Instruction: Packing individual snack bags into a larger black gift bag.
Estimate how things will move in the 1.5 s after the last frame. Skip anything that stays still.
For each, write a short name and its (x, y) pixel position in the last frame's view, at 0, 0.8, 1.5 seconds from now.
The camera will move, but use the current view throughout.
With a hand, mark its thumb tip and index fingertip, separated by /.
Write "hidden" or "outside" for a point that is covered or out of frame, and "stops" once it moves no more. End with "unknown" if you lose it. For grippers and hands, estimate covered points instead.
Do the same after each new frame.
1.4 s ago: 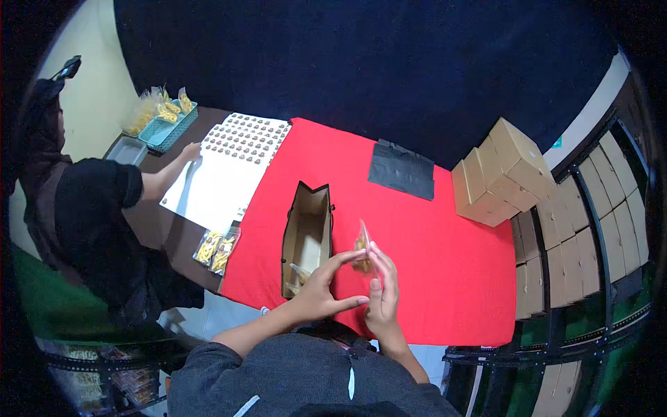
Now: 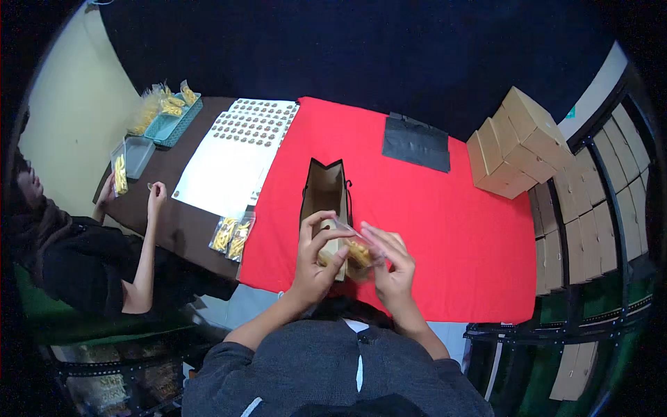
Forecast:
clear bag of yellow snacks: (357, 251) (371, 253) (355, 280)
left hand: (344, 250)/(346, 235) (358, 258)/(363, 250) (340, 247)/(329, 238)
right hand: (374, 249)/(369, 230) (364, 251)/(391, 218) (387, 261)/(369, 255)

